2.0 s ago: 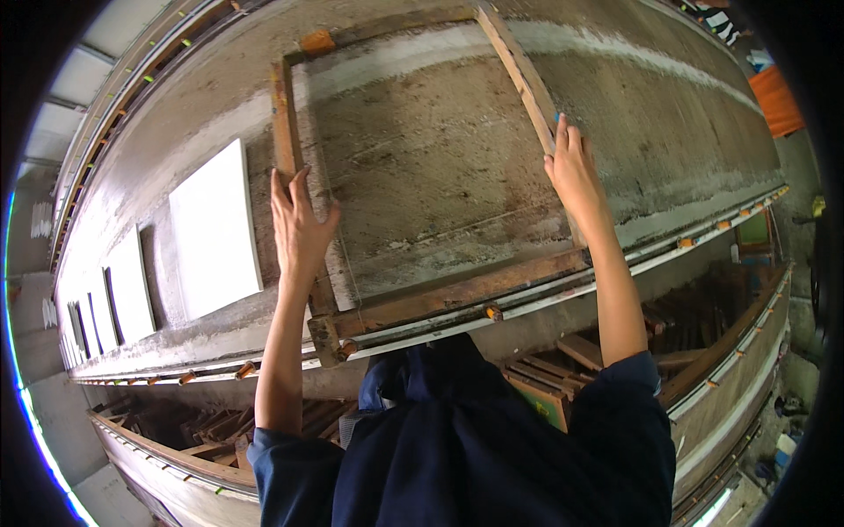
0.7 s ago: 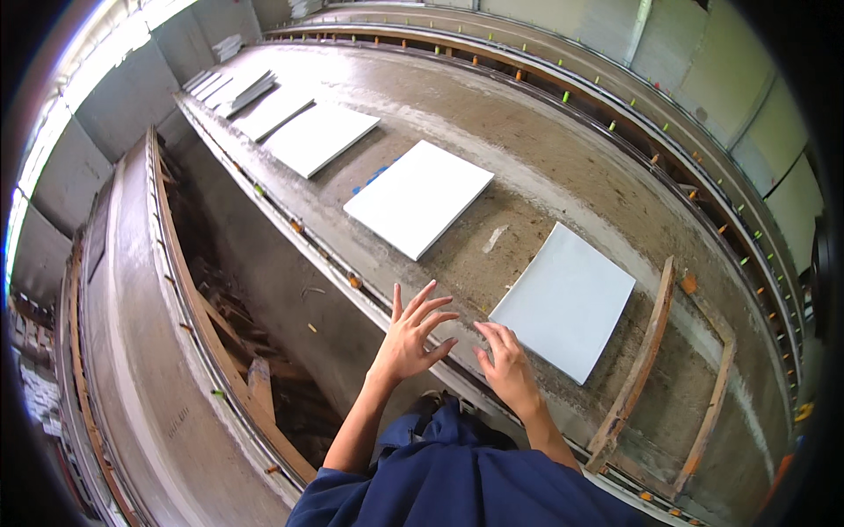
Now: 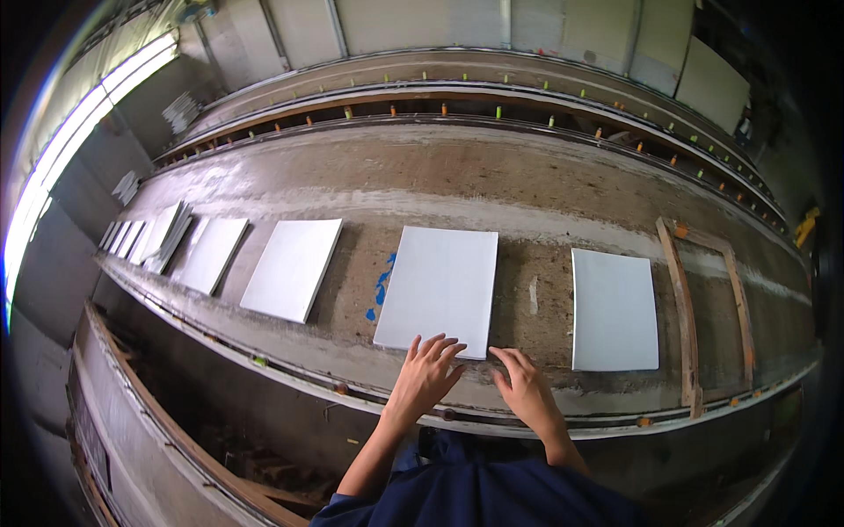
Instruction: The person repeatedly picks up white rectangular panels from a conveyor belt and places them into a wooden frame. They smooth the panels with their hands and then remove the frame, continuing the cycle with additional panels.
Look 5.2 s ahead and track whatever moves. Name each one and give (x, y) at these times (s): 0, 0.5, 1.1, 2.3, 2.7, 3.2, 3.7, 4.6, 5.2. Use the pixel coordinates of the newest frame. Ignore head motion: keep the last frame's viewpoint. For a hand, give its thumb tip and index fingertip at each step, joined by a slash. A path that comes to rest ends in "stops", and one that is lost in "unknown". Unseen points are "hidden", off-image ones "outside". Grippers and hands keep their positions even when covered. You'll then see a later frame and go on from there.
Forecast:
white panel with brownish stain: (162, 229) (162, 229) (162, 229) (162, 229) (162, 229) (162, 229) (161, 233) (215, 274) (256, 298)
left hand: (463, 368)/(463, 344) (407, 364)/(407, 342) (304, 340)/(309, 317) (200, 308)/(205, 295) (189, 311)/(192, 299) (159, 281)/(160, 267) (150, 259)/(148, 253) (193, 303)/(205, 287) (235, 321)/(249, 294)
right hand: (494, 372)/(496, 348) (439, 379)/(442, 358) (323, 345)/(328, 327) (204, 305)/(211, 295) (191, 300)/(195, 290) (168, 268)/(172, 258) (169, 253)/(177, 241) (231, 323)/(252, 326) (266, 349)/(283, 357)

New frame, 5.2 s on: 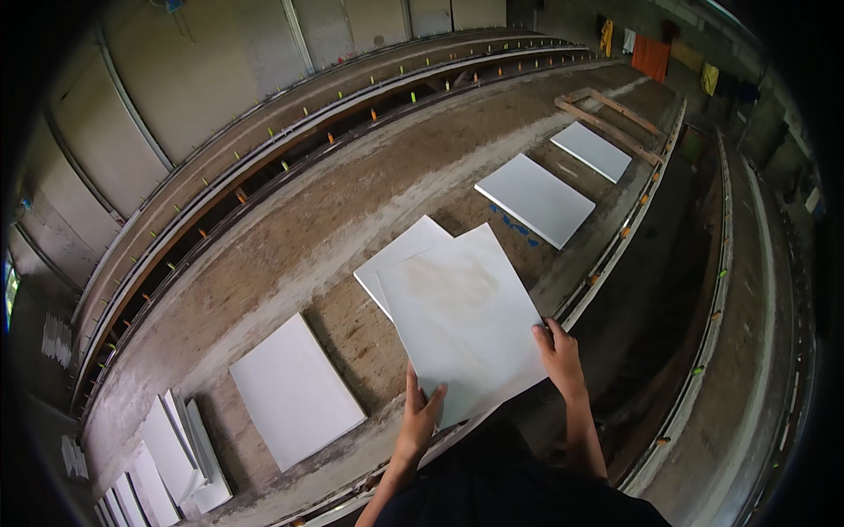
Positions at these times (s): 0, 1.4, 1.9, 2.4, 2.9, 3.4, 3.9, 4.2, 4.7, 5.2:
white panel with brownish stain: (464, 320) (635, 164) (633, 140) (635, 123) (616, 131) stops
left hand: (443, 388)/(416, 356) (626, 195)/(604, 178) (630, 165)/(611, 153) (640, 142)/(622, 134) (618, 144)/(611, 140) (621, 149)/(617, 147) (621, 151)/(617, 148) (621, 150)/(618, 148) (622, 152)/(617, 151) (631, 151)/(612, 138)
right hand: (536, 328)/(540, 325) (659, 186)/(656, 188) (656, 160)/(652, 162) (638, 126)/(629, 124) (619, 123)/(612, 120) (620, 127)/(613, 124) (620, 129)/(614, 124) (618, 129)/(612, 123) stops

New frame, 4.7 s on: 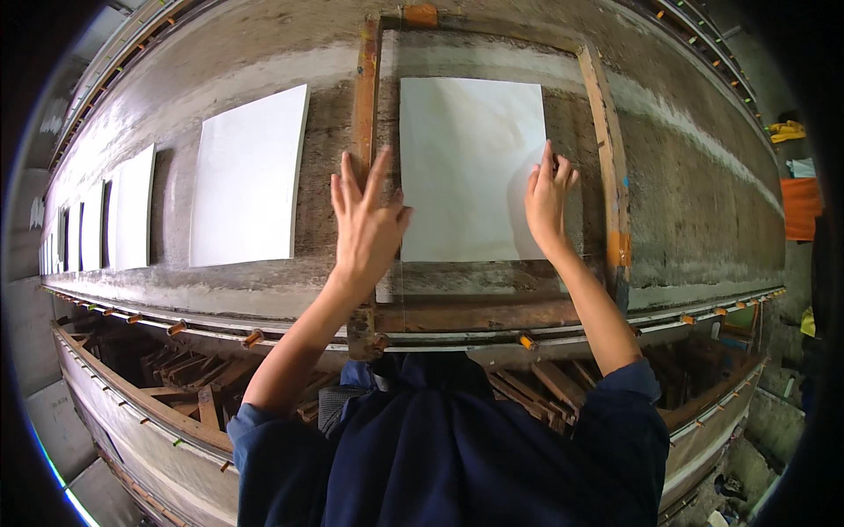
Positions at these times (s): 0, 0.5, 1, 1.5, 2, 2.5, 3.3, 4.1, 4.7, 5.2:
wooden frame: (488, 171) (488, 171) (488, 171) (488, 171) (488, 171) (488, 171) (617, 180) (652, 200) (659, 205) (654, 174)
left hand: (404, 211)/(396, 198) (462, 229)/(422, 163) (481, 175)/(437, 90) (483, 126)/(442, 67) (492, 230)/(487, 170) (444, 197)/(438, 130) (536, 144)/(530, 76) (574, 178)/(587, 144) (594, 196)/(603, 159) (601, 247)/(599, 232)
right hand: (532, 170)/(548, 145) (512, 172)/(538, 141) (501, 121)/(508, 89) (487, 89)/(498, 67) (502, 196)/(515, 159) (569, 185)/(598, 154) (678, 203)/(693, 175) (695, 210)/(707, 193) (697, 218)/(714, 201) (675, 237)/(681, 217)

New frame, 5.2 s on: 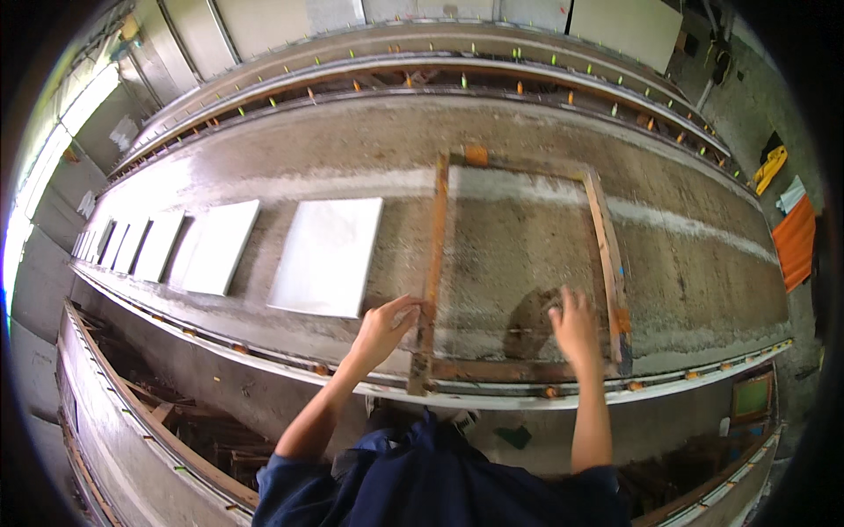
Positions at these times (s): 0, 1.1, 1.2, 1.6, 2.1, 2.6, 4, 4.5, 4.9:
left hand: (414, 313)/(416, 302) (241, 338)/(241, 322) (237, 336)/(237, 320) (185, 322)/(181, 308) (139, 318)/(134, 309) (129, 325)/(121, 316) (94, 301)/(92, 297) (87, 281)/(86, 275) (91, 259)/(89, 253)
right hand: (554, 311)/(568, 290) (254, 340)/(246, 328) (252, 337)/(244, 326) (206, 327)/(202, 316) (145, 321)/(142, 306) (125, 306)/(120, 295) (95, 288)/(93, 279) (97, 268)/(96, 260) (101, 254)/(101, 246)

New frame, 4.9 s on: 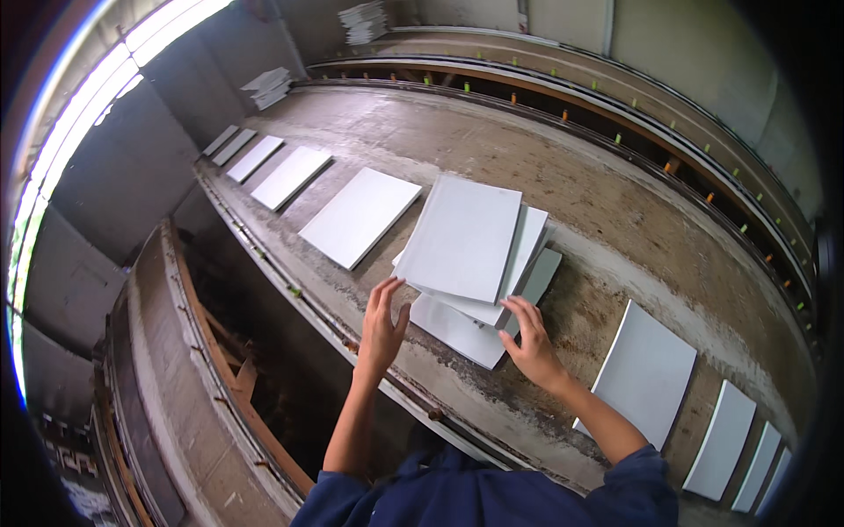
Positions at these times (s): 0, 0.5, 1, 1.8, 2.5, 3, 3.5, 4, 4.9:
plain white panel: (462, 238) (462, 240) (533, 287) (696, 500) hidden hidden hidden hidden hidden
left hand: (407, 308)/(401, 280) (432, 281)/(414, 256) (471, 312)/(471, 276) (656, 492)/(678, 457) outside/(723, 501) (725, 526)/(744, 499) unknown
right hand: (500, 334)/(504, 302) (490, 303)/(511, 275) (574, 343)/(603, 323) outside/(693, 526) unknown

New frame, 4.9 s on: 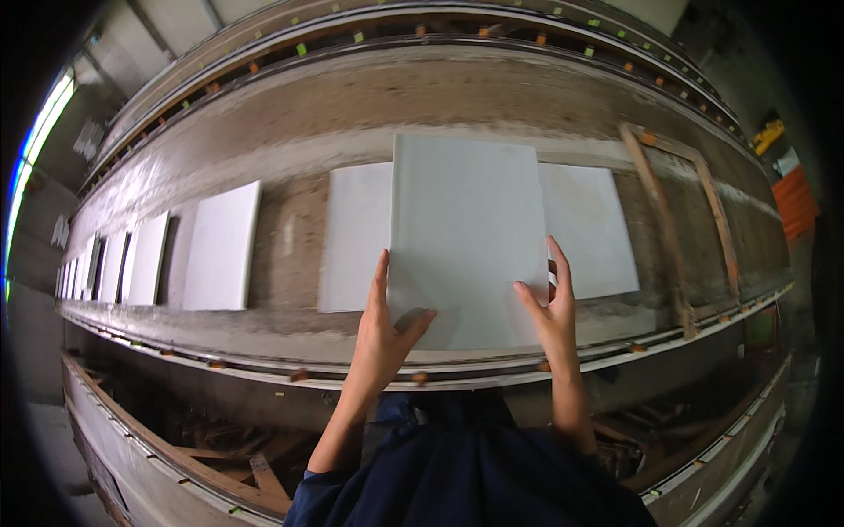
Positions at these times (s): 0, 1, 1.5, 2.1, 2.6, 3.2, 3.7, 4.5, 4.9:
plain white panel: (468, 241) (694, 265) (682, 226) (680, 229) stops
left hand: (430, 314)/(386, 252) (672, 293)/(672, 254) (676, 266)/(674, 245) (664, 259)/(661, 249) (663, 262)/(662, 251) (660, 264)/(661, 257) (676, 281)/(659, 256) (674, 234)/(654, 188) (664, 207)/(647, 170)
right hand: (517, 285)/(546, 239) (711, 269)/(709, 256) (712, 228)/(708, 216) (698, 224)/(693, 212) (694, 230)/(691, 218) (689, 235)/(690, 219) (686, 237)/(692, 220) (668, 199)/(664, 180) (666, 187)/(664, 171)

